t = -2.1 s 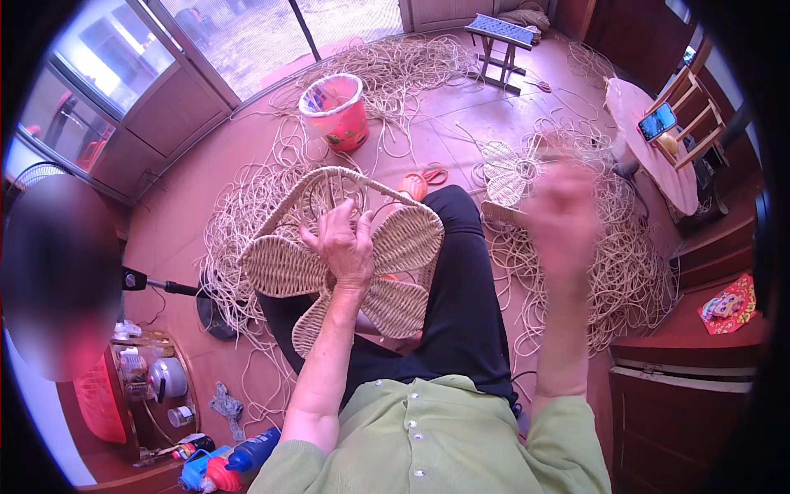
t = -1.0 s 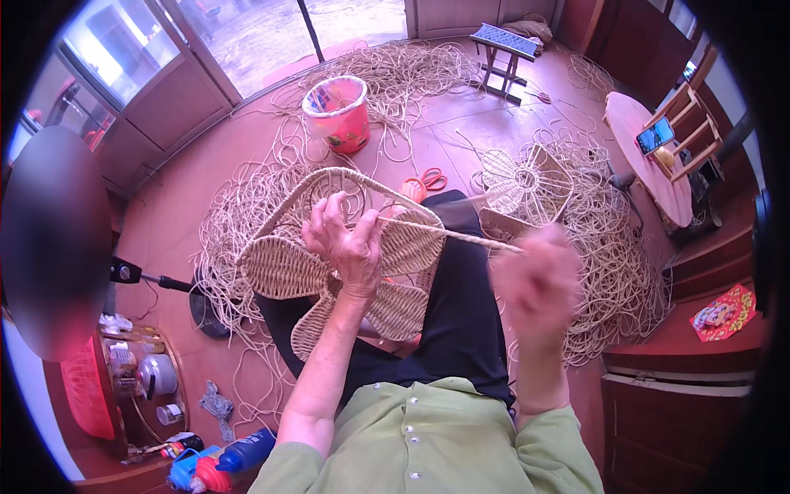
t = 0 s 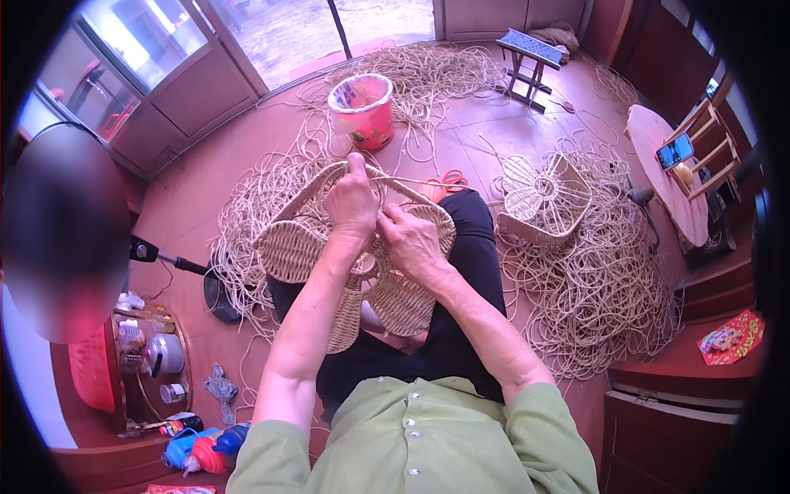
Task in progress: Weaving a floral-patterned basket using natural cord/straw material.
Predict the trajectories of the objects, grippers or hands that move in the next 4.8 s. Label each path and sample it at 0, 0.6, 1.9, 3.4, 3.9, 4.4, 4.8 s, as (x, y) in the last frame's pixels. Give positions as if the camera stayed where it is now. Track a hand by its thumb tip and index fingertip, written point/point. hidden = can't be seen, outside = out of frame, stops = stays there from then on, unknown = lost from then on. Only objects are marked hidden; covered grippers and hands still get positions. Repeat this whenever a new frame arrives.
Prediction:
straw weaving cord: (407, 182) (275, 185) (341, 215) (426, 131) (383, 157) (345, 193) (310, 221)
left hand: (354, 183)/(357, 164) (196, 198)/(202, 190) (334, 202)/(308, 156) (306, 212)/(291, 173) (332, 215)/(333, 213) (305, 223)/(301, 189) (299, 229)/(290, 194)
right hand: (385, 233)/(374, 212) (352, 218)/(357, 214) (348, 236)/(348, 224) (411, 132)/(396, 146) (345, 218)/(350, 194) (329, 216)/(318, 223) (327, 226)/(329, 217)

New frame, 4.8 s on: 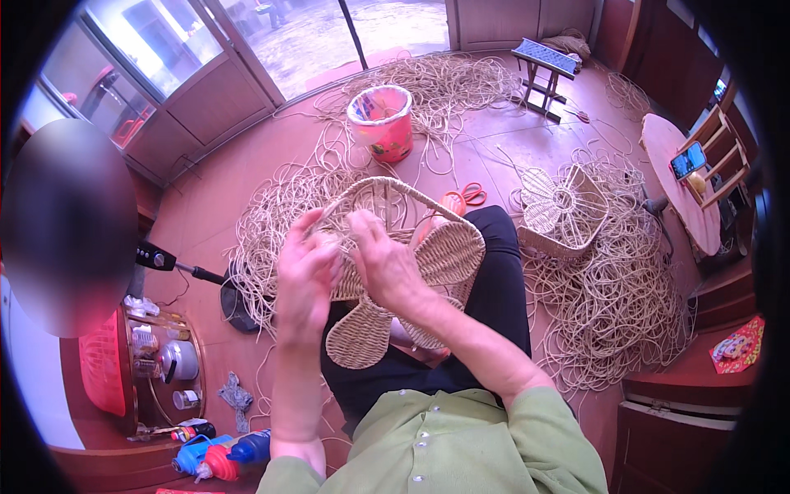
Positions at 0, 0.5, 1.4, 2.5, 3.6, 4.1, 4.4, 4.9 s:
straw weaving cord: (339, 235) (440, 235) (434, 227) (411, 227) (382, 237) (427, 216) (439, 235) (440, 219)
left hand: (330, 243)/(319, 207) (356, 230)/(353, 217) (386, 238)/(381, 223) (408, 233)/(406, 227) (406, 234)/(406, 225) (423, 230)/(412, 215) (419, 223)/(415, 218) (423, 224)/(422, 219)
right hand: (355, 239)/(357, 230) (414, 184)/(403, 202) (430, 219)/(418, 229) (418, 219)/(416, 227) (416, 221)/(409, 226) (434, 207)/(443, 211) (445, 198)/(449, 194) (446, 228)/(457, 226)

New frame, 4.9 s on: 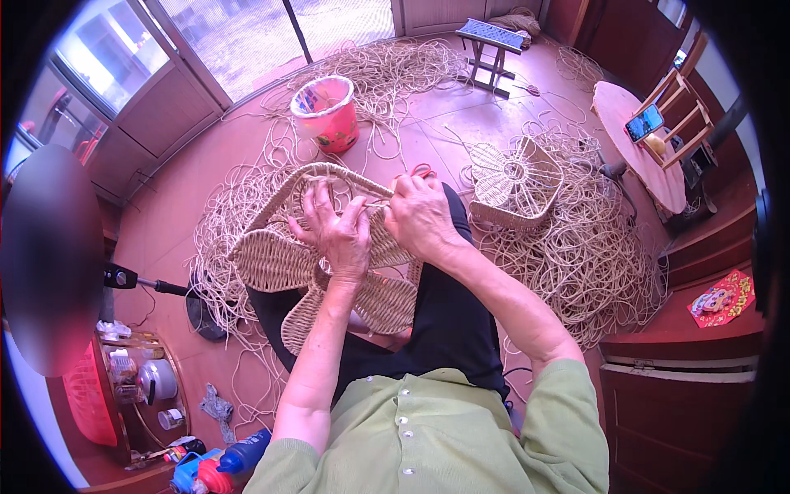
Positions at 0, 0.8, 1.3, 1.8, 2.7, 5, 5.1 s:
straw weaving cord: (379, 201) (370, 211) (303, 197) (293, 212) (305, 221) (312, 203) (315, 204)
left hand: (364, 209)/(362, 204) (325, 185)/(327, 166) (276, 216)/(263, 211) (283, 212)/(260, 177) (293, 211)/(275, 171) (286, 210)/(284, 194) (294, 210)/(294, 197)
right hand: (385, 210)/(396, 206) (354, 222)/(346, 200) (340, 210)/(346, 203) (310, 213)/(314, 208) (313, 226)/(311, 216) (332, 186)/(327, 193) (334, 185)/(329, 193)

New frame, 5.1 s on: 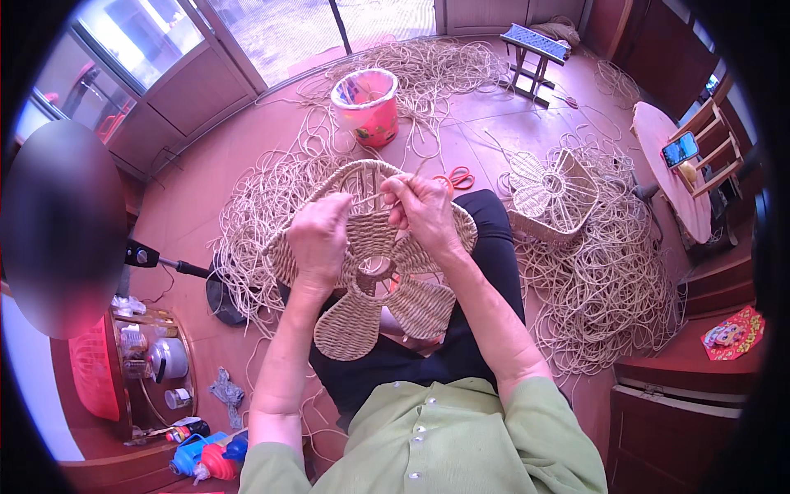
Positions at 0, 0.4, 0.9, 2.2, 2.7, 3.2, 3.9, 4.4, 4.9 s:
straw weaving cord: (368, 199) (369, 197) (387, 210) (422, 220) (414, 217) (418, 225) (421, 211) (413, 201) (397, 199)
left hand: (345, 203)/(346, 190) (362, 194)/(356, 201) (366, 215)/(366, 203) (417, 226)/(420, 228) (418, 230)/(420, 229) (414, 237)/(416, 231) (423, 234)/(425, 224) (388, 207)/(387, 201) (392, 206)/(387, 206)
right hand: (389, 182)/(383, 189) (368, 191)/(381, 190) (411, 200)/(403, 202) (425, 226)/(430, 222) (424, 230)/(421, 214) (426, 241)/(420, 223) (414, 220)/(435, 220) (443, 181)/(438, 195) (406, 198)/(404, 202)

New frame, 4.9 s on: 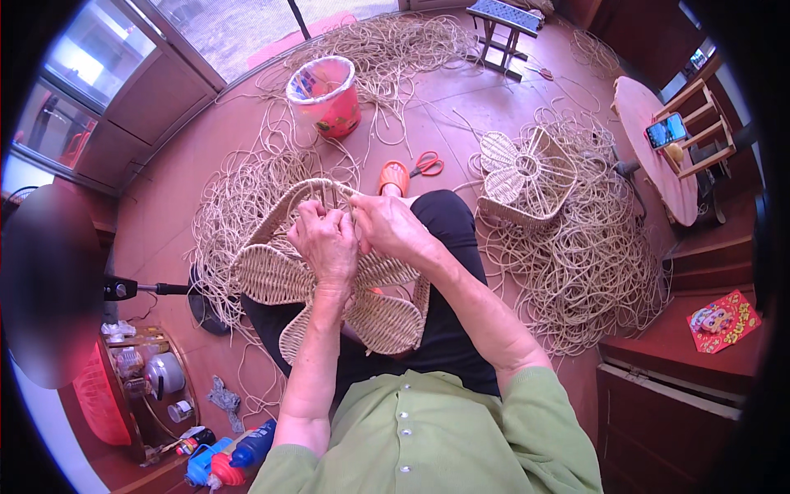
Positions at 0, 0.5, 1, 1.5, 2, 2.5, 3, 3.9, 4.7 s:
straw weaving cord: (351, 210) (363, 219) (365, 211) (373, 218) (348, 201) (365, 214) (368, 214) (344, 204) (342, 201)
left hand: (346, 217)/(341, 217) (357, 225)/(355, 217) (360, 220)/(356, 210) (369, 225)/(358, 215) (360, 214)/(343, 210) (361, 220)/(356, 213) (362, 223)/(357, 210) (332, 204)/(320, 162) (330, 206)/(314, 164)
right hand: (359, 210)/(357, 213) (364, 214)/(362, 221) (368, 212)/(375, 206) (384, 212)/(395, 211) (350, 191)/(351, 188) (371, 218)/(370, 219) (370, 211)/(367, 212) (350, 199)/(359, 203) (346, 206)/(350, 208)

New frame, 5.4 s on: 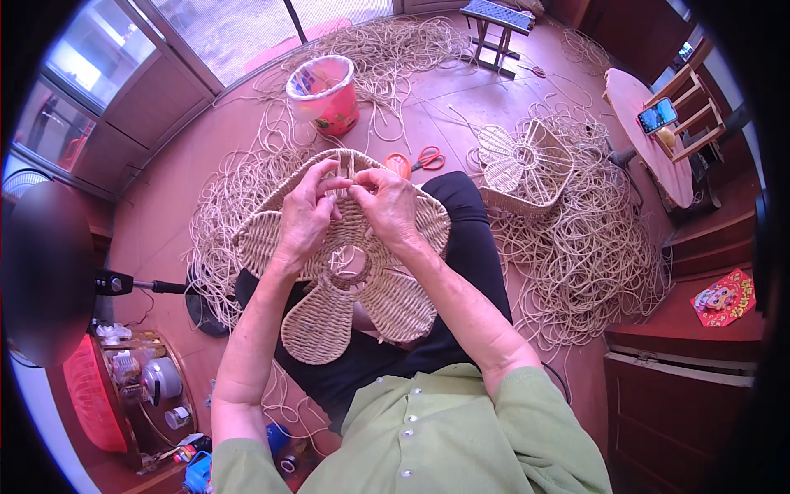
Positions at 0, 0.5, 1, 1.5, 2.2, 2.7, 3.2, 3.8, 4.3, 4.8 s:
woven flower-pattern basket: (344, 249) (342, 254) (341, 254) (343, 256) (343, 256) (342, 256) (341, 257) (351, 252) (357, 250) (342, 225)
straw weaving cord: (348, 188) (346, 190) (343, 192) (342, 192) (345, 189) (359, 208) (359, 218) (320, 206) hidden hidden
left hand: (331, 193)/(335, 162) (340, 191)/(343, 177) (337, 196)/(338, 191) (337, 192)/(339, 181) (332, 202)/(334, 193) (322, 207)/(325, 206) (319, 207)/(320, 209) (307, 220)/(311, 200) (362, 256)/(358, 241) (364, 220)/(359, 224)
right hand: (351, 188)/(356, 183) (351, 194)/(352, 188) (353, 194)/(350, 186) (353, 193)/(350, 186) (361, 199)/(356, 184) (374, 201)/(364, 190) (374, 211)/(361, 198) (336, 213)/(328, 197) (322, 166)/(321, 160) (447, 269)/(440, 255)

